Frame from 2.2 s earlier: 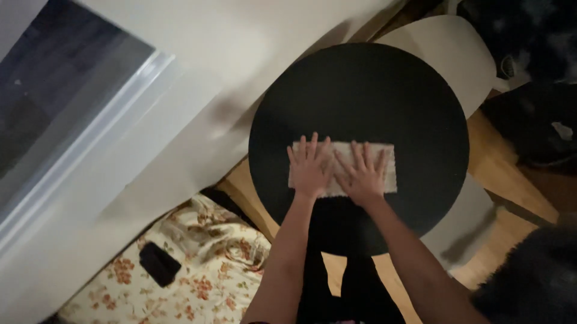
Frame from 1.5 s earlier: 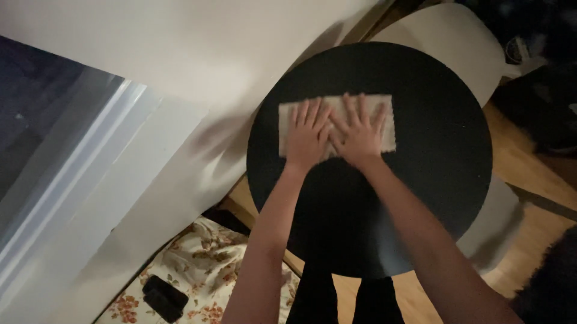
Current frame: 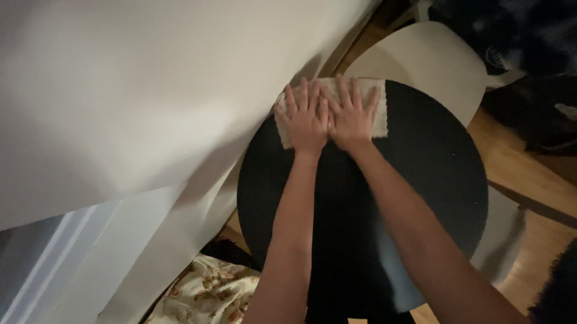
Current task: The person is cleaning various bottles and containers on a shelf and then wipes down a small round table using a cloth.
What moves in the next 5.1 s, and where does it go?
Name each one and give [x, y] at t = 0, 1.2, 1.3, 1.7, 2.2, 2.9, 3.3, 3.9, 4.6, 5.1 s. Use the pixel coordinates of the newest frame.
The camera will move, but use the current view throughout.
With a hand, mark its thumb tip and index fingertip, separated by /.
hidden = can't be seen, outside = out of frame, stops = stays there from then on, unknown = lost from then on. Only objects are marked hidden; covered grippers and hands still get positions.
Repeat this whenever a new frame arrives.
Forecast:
white cleaning cloth: [330, 112] [399, 207] [406, 190] [419, 123] [433, 149] [419, 257] [420, 226] [378, 148] [366, 100] [373, 240]
left hand: [326, 103]/[317, 83] [397, 197]/[403, 177] [404, 178]/[410, 158] [420, 113]/[418, 95] [432, 140]/[431, 121] [417, 254]/[422, 234] [413, 224]/[412, 202] [372, 142]/[363, 123] [359, 100]/[353, 79] [364, 236]/[358, 216]
right hand: [327, 111]/[321, 86] [394, 203]/[401, 182] [402, 186]/[409, 164] [417, 123]/[421, 99] [427, 149]/[434, 125] [408, 257]/[413, 235] [410, 229]/[409, 205] [375, 148]/[366, 127] [362, 108]/[357, 82] [366, 244]/[360, 220]

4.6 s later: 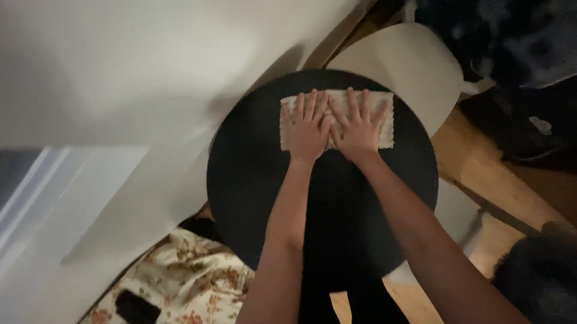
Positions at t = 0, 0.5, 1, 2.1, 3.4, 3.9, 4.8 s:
white cleaning cloth: [336, 120] [324, 253] [296, 221] [247, 133] [323, 155] [318, 82] [325, 205]
left hand: [330, 119]/[327, 97] [317, 249]/[314, 229] [286, 221]/[284, 201] [241, 138]/[231, 118] [316, 157]/[312, 134] [315, 80]/[305, 57] [320, 203]/[324, 182]
right hand: [332, 127]/[330, 101] [318, 256]/[315, 233] [292, 229]/[285, 206] [243, 139]/[232, 114] [321, 160]/[314, 139] [318, 88]/[310, 61] [323, 206]/[329, 184]

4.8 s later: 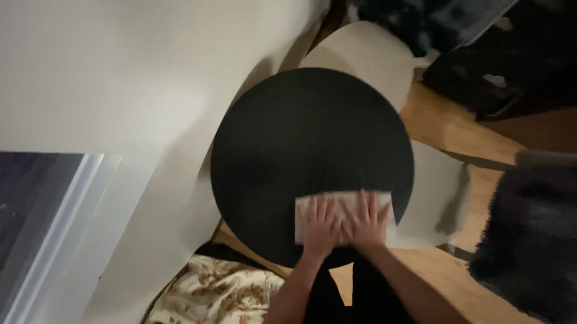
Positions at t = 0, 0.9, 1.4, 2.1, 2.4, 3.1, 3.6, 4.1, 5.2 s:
white cleaning cloth: [345, 219] [384, 166] [365, 117] [384, 152] [353, 180] [349, 168] [346, 177] [363, 202] [322, 121]
left hand: [340, 219]/[335, 199] [379, 170]/[371, 151] [360, 117]/[349, 102] [377, 153]/[377, 133] [346, 185]/[342, 167] [313, 168]/[309, 159] [337, 207]/[320, 191] [353, 196]/[346, 176] [315, 112]/[310, 93]
right hand: [343, 220]/[341, 199] [380, 171]/[376, 149] [361, 116]/[353, 96] [381, 155]/[383, 132] [349, 189]/[346, 165] [369, 140]/[371, 138] [392, 177]/[382, 173] [364, 202]/[353, 185] [323, 122]/[314, 104]

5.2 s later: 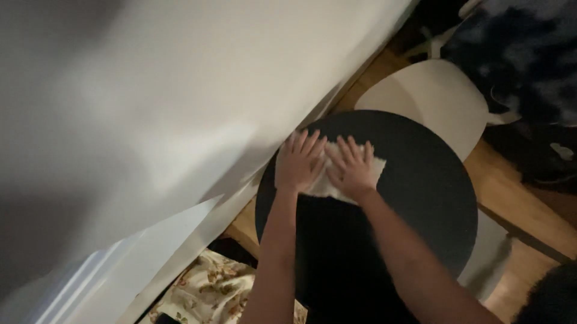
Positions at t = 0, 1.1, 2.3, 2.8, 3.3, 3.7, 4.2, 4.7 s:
white cleaning cloth: [328, 170] [334, 246] [401, 137] [392, 160] [385, 251] [407, 194] [411, 143] [395, 222]
left hand: [323, 161]/[325, 140] [333, 239]/[335, 218] [401, 130]/[403, 109] [393, 156]/[397, 135] [387, 251]/[395, 229] [405, 191]/[414, 172] [416, 142]/[419, 122] [391, 217]/[396, 198]
right hand: [329, 170]/[326, 149] [335, 239]/[340, 218] [401, 133]/[406, 108] [393, 159]/[402, 138] [384, 251]/[396, 229] [411, 192]/[424, 168] [420, 147]/[429, 126] [391, 227]/[401, 206]

